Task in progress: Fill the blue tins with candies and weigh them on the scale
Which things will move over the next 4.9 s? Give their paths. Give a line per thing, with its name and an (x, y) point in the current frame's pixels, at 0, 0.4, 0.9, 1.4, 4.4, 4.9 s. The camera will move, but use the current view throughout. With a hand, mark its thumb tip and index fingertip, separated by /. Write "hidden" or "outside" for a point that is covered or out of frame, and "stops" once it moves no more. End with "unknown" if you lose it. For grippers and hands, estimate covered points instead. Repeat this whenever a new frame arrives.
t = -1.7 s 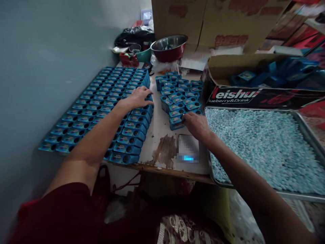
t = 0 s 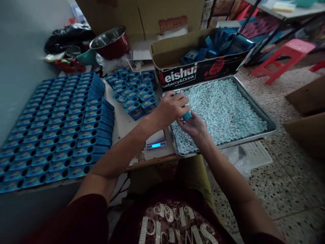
blue candy tin: (185, 112) (183, 112) (151, 119) (150, 128) hidden (94, 97)
blue candy tin: (149, 104) (149, 104) (149, 104) (149, 104) (151, 131) (151, 131)
left hand: (184, 107)/(188, 112) (176, 108)/(184, 108) (156, 124)/(148, 117) (140, 134)/(132, 125) unknown
right hand: (190, 110)/(187, 109) (190, 110)/(190, 110) (189, 108)/(188, 112) (191, 104)/(190, 108) (161, 126)/(160, 125) unknown

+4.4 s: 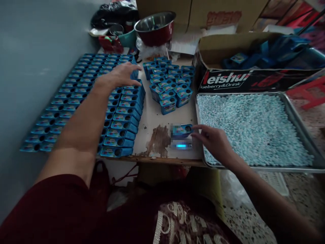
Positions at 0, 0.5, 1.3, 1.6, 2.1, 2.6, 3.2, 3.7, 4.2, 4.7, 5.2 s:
blue candy tin: (182, 131) (182, 131) (202, 116) (222, 109) (216, 106) (183, 132) stops

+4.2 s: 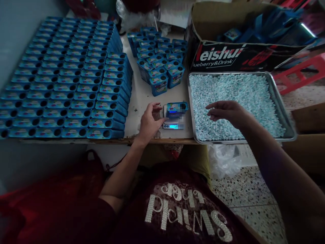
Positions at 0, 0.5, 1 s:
left hand: (168, 118)/(160, 105) (165, 119)/(158, 104) (160, 121)/(155, 108)
right hand: (205, 112)/(206, 108) (185, 104)/(181, 108) unknown

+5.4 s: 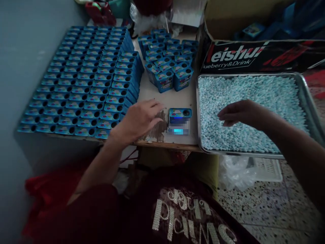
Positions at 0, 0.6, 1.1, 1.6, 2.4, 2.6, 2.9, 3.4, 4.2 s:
blue candy tin: (180, 116) (180, 116) (195, 108) (213, 99) (208, 102) (201, 94) (180, 107) (180, 116) (180, 116)
left hand: (160, 119)/(166, 108) (166, 122)/(162, 105) (188, 109)/(196, 104) (202, 98)/(213, 93) (198, 100)/(209, 95) (198, 98)/(198, 90) (184, 113)/(177, 106) (161, 120)/(153, 106) (152, 126)/(147, 113)
right hand: (216, 118)/(219, 118) (203, 106)/(199, 106) unknown

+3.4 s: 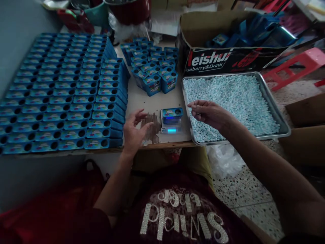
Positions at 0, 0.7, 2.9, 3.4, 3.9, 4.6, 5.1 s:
blue candy tin: (172, 116) (172, 116) (114, 56) hidden hidden hidden hidden
left hand: (154, 121)/(145, 109) (147, 129)/(139, 117) (124, 62)/(123, 55) unknown
right hand: (190, 107)/(190, 104) (185, 105)/(185, 104) (210, 86)/(209, 86) (209, 81)/(208, 82) (205, 91)/(202, 90) (198, 102)/(199, 102) (216, 107)/(217, 106)

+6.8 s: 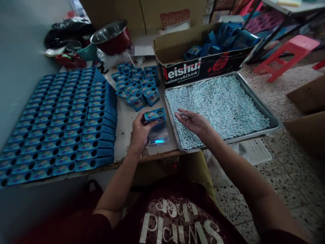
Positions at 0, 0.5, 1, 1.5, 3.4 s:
blue candy tin: (155, 117) (154, 126) (154, 126) (154, 126) (94, 76)
left hand: (158, 121)/(152, 113) (146, 131)/(138, 118) (136, 140)/(125, 127) (136, 140)/(129, 129) (104, 83)/(102, 75)
right hand: (182, 114)/(179, 109) (163, 111)/(161, 109) (158, 113)/(162, 115) (153, 113)/(158, 116) (158, 99)/(160, 100)

